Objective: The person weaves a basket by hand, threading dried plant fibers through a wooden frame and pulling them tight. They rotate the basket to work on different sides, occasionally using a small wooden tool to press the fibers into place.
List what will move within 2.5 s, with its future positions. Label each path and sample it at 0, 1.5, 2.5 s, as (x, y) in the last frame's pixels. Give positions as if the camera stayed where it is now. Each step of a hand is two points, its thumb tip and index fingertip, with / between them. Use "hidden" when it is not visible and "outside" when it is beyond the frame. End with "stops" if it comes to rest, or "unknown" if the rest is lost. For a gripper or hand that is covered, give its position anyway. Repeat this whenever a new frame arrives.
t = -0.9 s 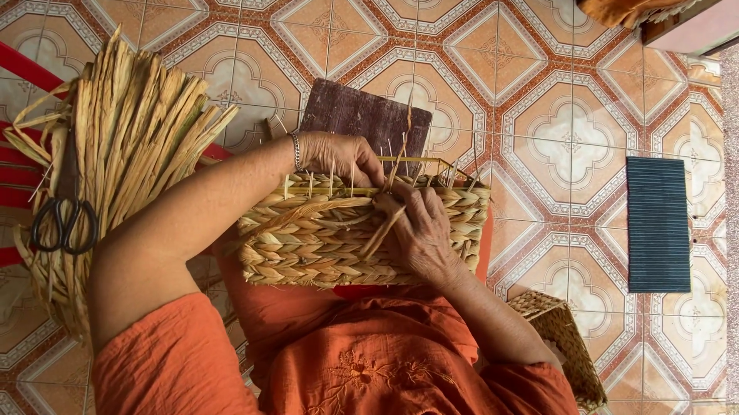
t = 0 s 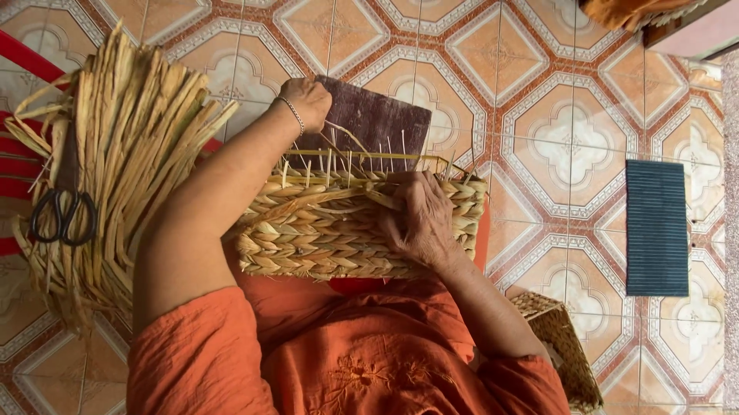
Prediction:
dried plant fiber strand: (360, 150) (340, 192) (375, 182)
left hand: (311, 118)/(302, 112) (302, 187)/(304, 182) (381, 138)/(380, 147)
right hand: (390, 207)/(399, 194) (385, 199)/(373, 186) (385, 200)/(379, 189)

